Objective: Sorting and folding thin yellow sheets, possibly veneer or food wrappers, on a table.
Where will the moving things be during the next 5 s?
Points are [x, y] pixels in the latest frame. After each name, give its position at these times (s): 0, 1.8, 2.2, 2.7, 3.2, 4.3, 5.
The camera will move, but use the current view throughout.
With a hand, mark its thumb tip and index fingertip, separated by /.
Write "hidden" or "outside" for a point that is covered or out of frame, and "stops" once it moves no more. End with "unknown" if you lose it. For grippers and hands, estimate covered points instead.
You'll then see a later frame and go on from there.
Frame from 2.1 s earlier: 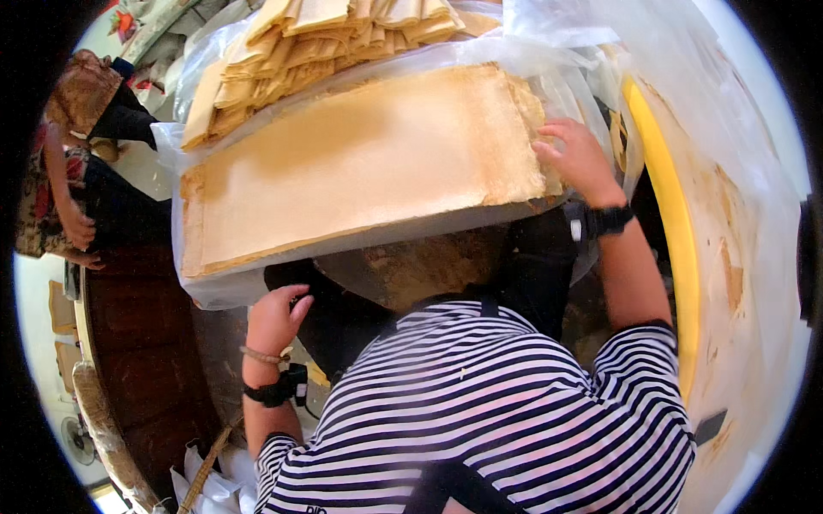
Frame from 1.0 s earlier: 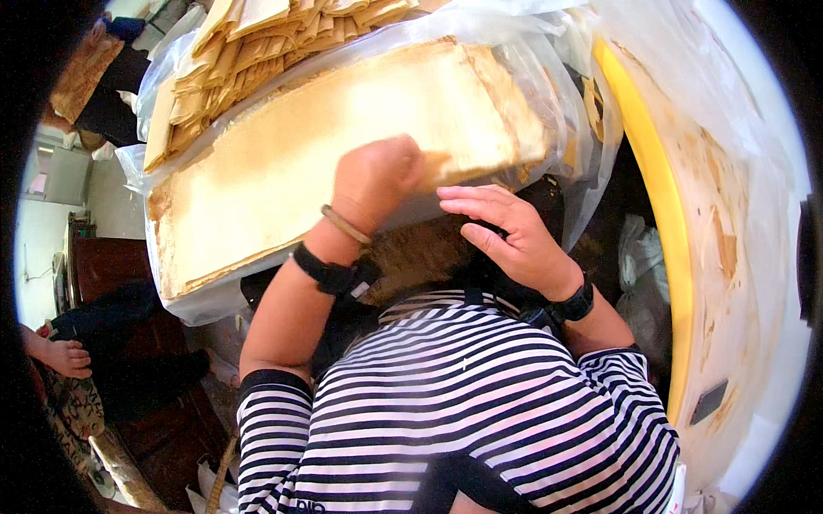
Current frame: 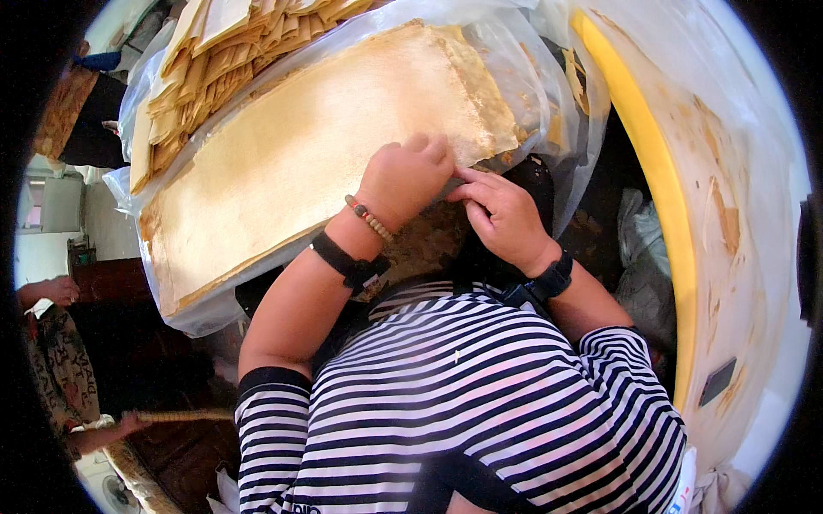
thin yellow sheet: [315, 154] [257, 167] [245, 193] [188, 192] [222, 219] [188, 91] outside
left hand: [438, 165]/[440, 159] [218, 87]/[219, 74] [373, 239]/[367, 228] [275, 203]/[264, 189] [194, 302]/[192, 296] [237, 226]/[223, 208] [319, 179]/[308, 146]
right hand: [472, 199]/[459, 191] [357, 188]/[354, 141] [334, 131]/[336, 149] [237, 51]/[247, 67] [365, 162]/[374, 191] [247, 47]/[262, 43] unknown

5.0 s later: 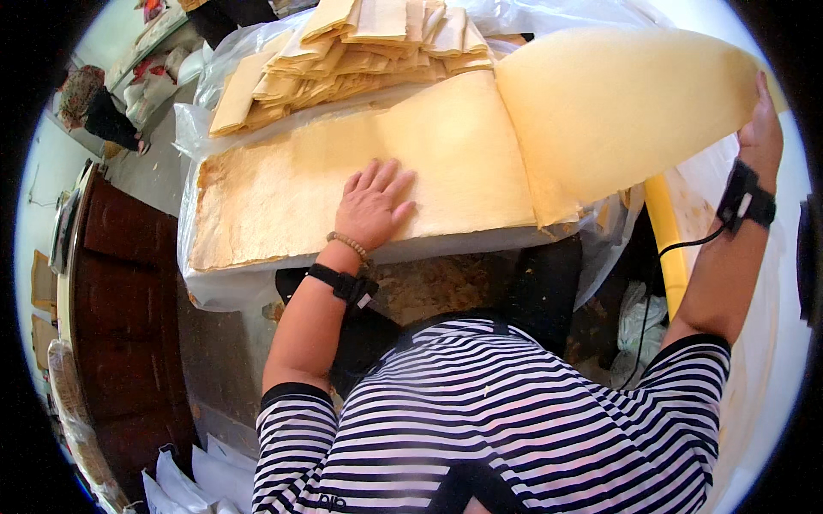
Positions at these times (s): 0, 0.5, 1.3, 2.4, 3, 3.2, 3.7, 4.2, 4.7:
thin yellow sheet: [604, 109] [625, 77] [408, 183] [338, 185] [409, 193] [450, 191] [463, 178] [460, 172] [456, 185]
left hand: [409, 199]/[407, 168] [398, 198]/[394, 165] [291, 235]/[300, 227] [311, 250]/[320, 239] [392, 355]/[412, 331] [349, 247]/[366, 203] [400, 187]/[390, 197] [441, 214]/[450, 173] [397, 184]/[393, 174]
right hand: [750, 67]/[738, 61] [663, 22]/outside [550, 225]/[515, 239] [351, 227]/[326, 209] [465, 221]/[450, 215] [514, 219]/[501, 209] [516, 195]/[526, 178] [504, 214]/[493, 182] [522, 184]/[524, 182]

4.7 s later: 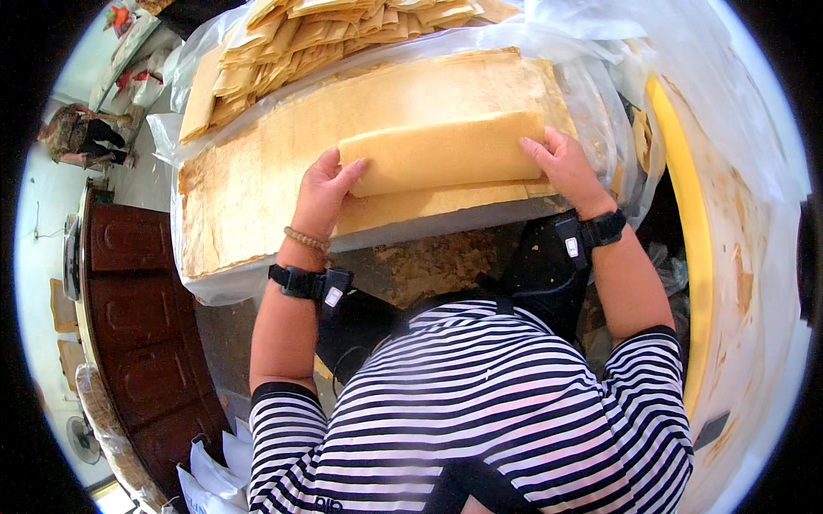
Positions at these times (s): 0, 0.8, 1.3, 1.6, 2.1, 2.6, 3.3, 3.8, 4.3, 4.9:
thin yellow sheet: [441, 154] [456, 155] outside [197, 81] [200, 101] stops
thin yellow sheet with torn end: [289, 161] [289, 161] [289, 161] [289, 161] [289, 161] [383, 146] [332, 164] [229, 82] [336, 149] [337, 171]
left hand: [371, 162]/[369, 149] [449, 188]/[447, 137] [222, 52]/[223, 21] [210, 96]/[207, 84] [482, 192]/[490, 165] [451, 131]/[441, 131] [444, 237]/[440, 220] [282, 175]/[267, 167] [211, 208]/[219, 189] [184, 203]/[174, 209]
right hand: [521, 146]/[525, 143] [482, 162]/[473, 132] [539, 133]/[538, 112] [540, 132]/[537, 112] [577, 176]/[558, 172] [524, 194]/[520, 171] [474, 134]/[457, 139] outside [547, 90]/[540, 87] [549, 148]/[542, 145]

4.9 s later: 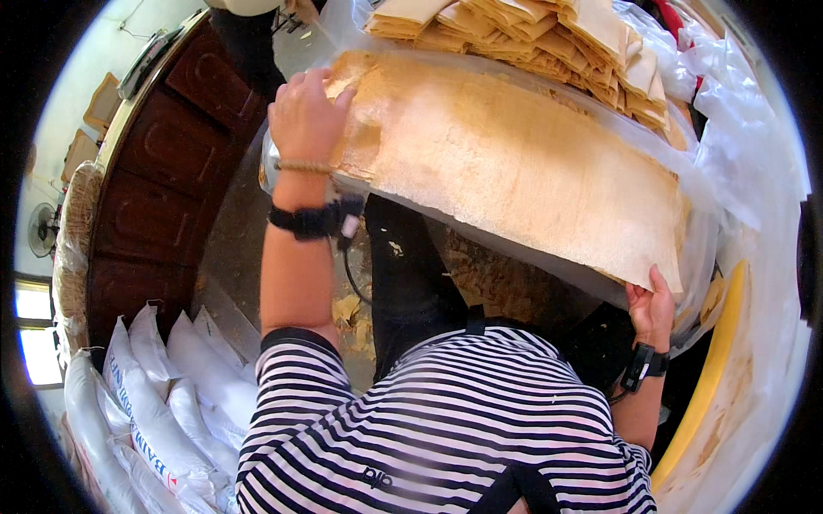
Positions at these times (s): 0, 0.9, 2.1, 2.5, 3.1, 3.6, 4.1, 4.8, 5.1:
thin yellow sheet with torn end: [508, 167] [497, 155] [499, 158] [496, 142] [513, 171] [507, 178] [530, 175] [583, 205] [581, 210]
left hand: [349, 83]/[329, 80] [310, 102]/[306, 87] [309, 87]/[307, 84] [292, 38]/[289, 40] [342, 150]/[330, 135] [404, 174]/[408, 181] [446, 111]/[449, 113] [602, 275]/[622, 257] [585, 267]/[605, 209]
right hand: [655, 260]/[648, 255] [649, 255]/[641, 252] [648, 244]/[642, 239] [648, 245]/[639, 241] [647, 278]/[638, 273] [642, 298]/[635, 289] [630, 282]/[620, 269] [619, 288]/[615, 264] [620, 290]/[619, 266]

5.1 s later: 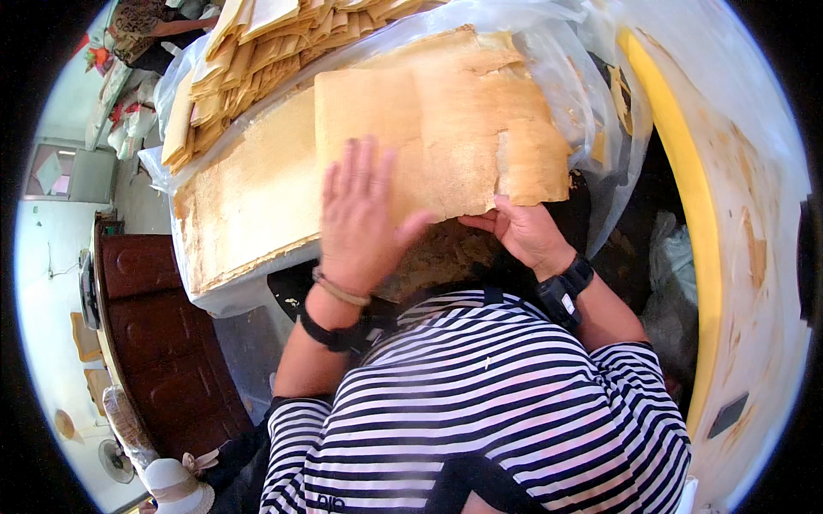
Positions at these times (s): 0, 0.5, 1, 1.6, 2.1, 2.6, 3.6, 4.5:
thin yellow sheet with torn end: [431, 135] [422, 145] [367, 167] [328, 151] [306, 139] [290, 144] [297, 158] [294, 142]
left hand: [426, 204]/[389, 142] [457, 214]/[460, 166] [353, 219]/[367, 187] [352, 197]/[350, 183] [321, 178]/[333, 181] [333, 184]/[342, 191] [267, 194]/[250, 181] [331, 186]/[331, 164]
right hand: [493, 188]/[478, 164] [498, 209]/[478, 184] [487, 220]/[460, 209] [472, 213]/[458, 200] [411, 54]/[415, 35] [370, 94]/[355, 65] [375, 129]/[359, 104] [393, 143]/[365, 114]

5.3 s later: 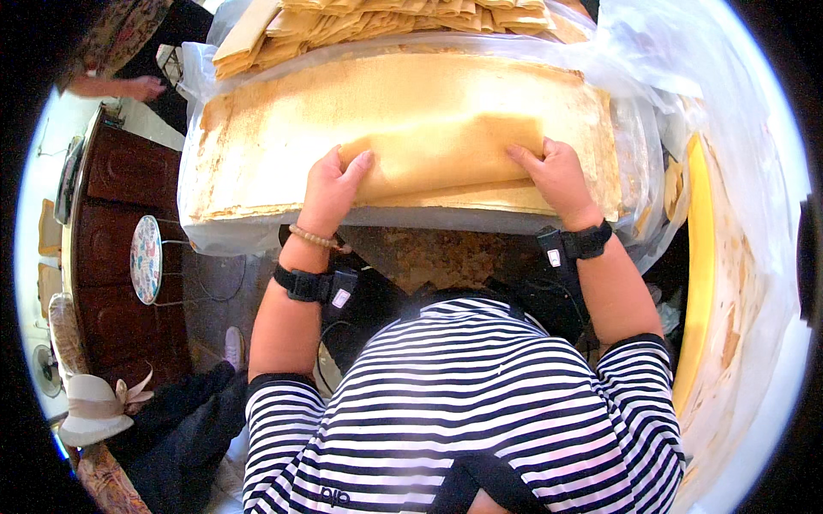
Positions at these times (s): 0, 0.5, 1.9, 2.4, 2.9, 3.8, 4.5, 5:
thin yellow sheet with torn end: [444, 154] [458, 151] [253, 15] [239, 37] [239, 37] [239, 37] [239, 37] hidden
thin yellow sheet: [373, 103] [373, 103] [373, 103] [373, 103] [471, 134] [372, 139] [371, 135] [337, 140]
left hand: [370, 148]/[367, 147] [465, 192]/[452, 131] [263, 34]/[257, 35] [517, 200]/[523, 174] [513, 154]/[503, 154] [483, 119]/[485, 99] [370, 202]/[375, 187] [378, 204]/[380, 181]
right hand: [508, 146]/[514, 148] [505, 146]/[531, 131] [555, 153]/[556, 126] [617, 186]/[602, 186] [550, 206]/[545, 183] [447, 178]/[441, 148] [416, 175]/[418, 186] [418, 161]/[423, 174]

